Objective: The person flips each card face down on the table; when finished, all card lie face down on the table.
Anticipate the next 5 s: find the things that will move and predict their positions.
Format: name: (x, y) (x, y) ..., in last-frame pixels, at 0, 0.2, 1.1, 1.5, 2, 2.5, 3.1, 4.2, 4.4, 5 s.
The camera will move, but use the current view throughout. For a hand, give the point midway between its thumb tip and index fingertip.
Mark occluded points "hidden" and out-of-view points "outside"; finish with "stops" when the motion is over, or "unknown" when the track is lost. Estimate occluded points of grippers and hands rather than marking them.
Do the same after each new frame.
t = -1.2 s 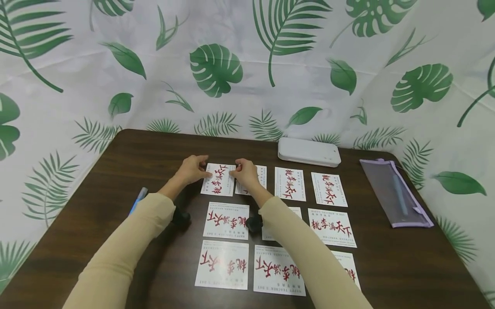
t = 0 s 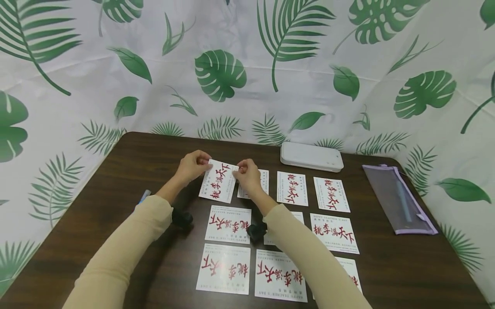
white card with red calligraphy: (219, 181) (219, 176) (220, 162) (218, 167) (210, 179) stops
left hand: (212, 164) (210, 158) (218, 146) (208, 165) (201, 176) (201, 177) (220, 170) (246, 175) stops
right hand: (238, 169) (237, 164) (232, 162) (233, 167) (227, 180) (226, 182) (260, 167) (269, 175) stops

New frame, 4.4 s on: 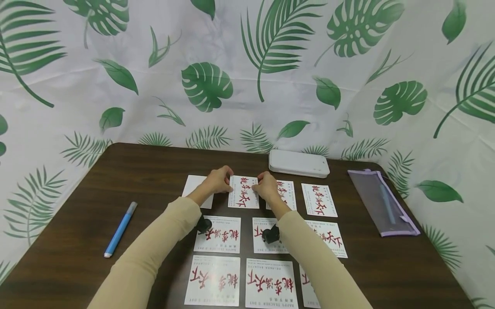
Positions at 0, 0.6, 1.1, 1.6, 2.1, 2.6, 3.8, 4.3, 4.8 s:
white card with red calligraphy: (244, 192) (243, 192) (235, 178) (233, 171) (240, 173) (238, 191) stops
left hand: (235, 182) (235, 179) (228, 164) (236, 153) (229, 173) (228, 190) (237, 187) (269, 185) (274, 187)
right hand: (258, 182) (259, 179) (242, 175) (244, 170) (255, 173) (253, 191) (266, 183) (296, 185) (296, 187)

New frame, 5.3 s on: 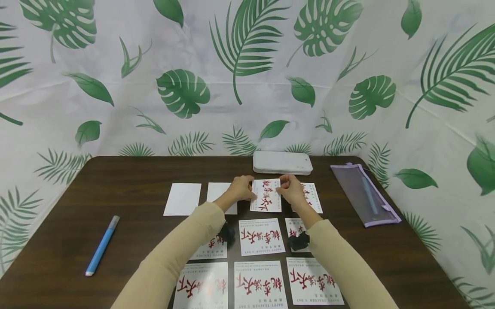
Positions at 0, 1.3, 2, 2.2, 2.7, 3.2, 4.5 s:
white card with red calligraphy: (266, 196) (253, 175) (257, 181) (259, 187) (260, 195) stops
left hand: (257, 187) (252, 163) (247, 182) (248, 186) (250, 196) (248, 201) (293, 187)
right hand: (280, 183) (256, 182) (273, 180) (273, 186) (274, 194) (274, 196) (316, 187)

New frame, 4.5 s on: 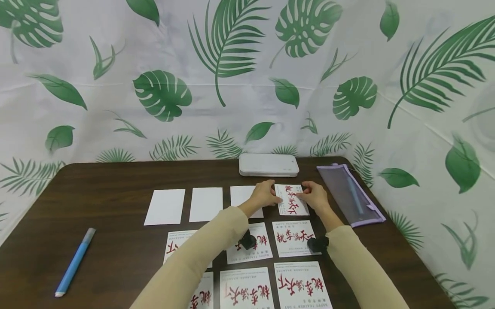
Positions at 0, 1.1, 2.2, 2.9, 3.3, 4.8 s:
white card with red calligraphy: (292, 200) (291, 195) (281, 178) (281, 186) (285, 198) (283, 200)
left hand: (280, 190) (279, 184) (278, 170) (269, 188) (275, 203) (247, 191)
right hand: (303, 189) (304, 182) (282, 188) (297, 186) (300, 196) (279, 188)

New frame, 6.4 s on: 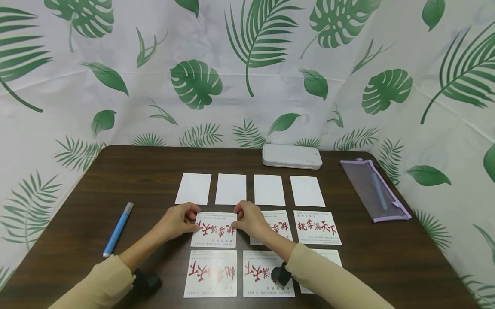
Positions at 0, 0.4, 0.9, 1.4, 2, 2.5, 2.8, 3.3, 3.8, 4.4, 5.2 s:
white card with red calligraphy: (214, 229) (214, 230) (217, 218) (228, 195) (219, 193) (218, 204) (211, 218) (207, 225) stops
left hand: (202, 220) (202, 219) (202, 205) (211, 190) (211, 184) (203, 202) (197, 215) (192, 223) (192, 224) (196, 217) (254, 218)
right hand: (236, 219) (237, 219) (239, 202) (217, 209) (237, 195) (240, 205) (233, 218) (230, 225) (230, 227) (237, 216) (286, 215)

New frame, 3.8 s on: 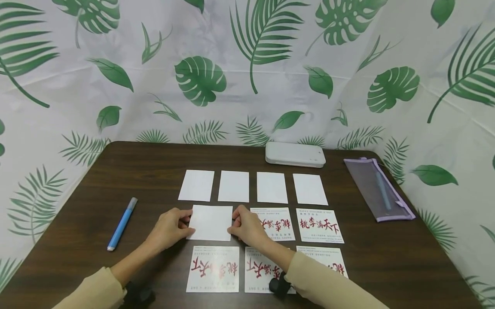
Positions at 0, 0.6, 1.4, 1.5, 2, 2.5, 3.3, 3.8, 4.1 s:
white card with red calligraphy: (273, 224) (273, 224) (272, 224) (272, 224) (273, 224) (273, 225) (270, 204) (259, 198) (262, 195)
left hand: (195, 221) (199, 214) (257, 215) (257, 216) (258, 217) (259, 215) (257, 196) (258, 188) (244, 196)
right hand: (233, 223) (240, 213) (289, 213) (289, 213) (290, 214) (291, 211) (258, 214) (273, 201) (283, 197)

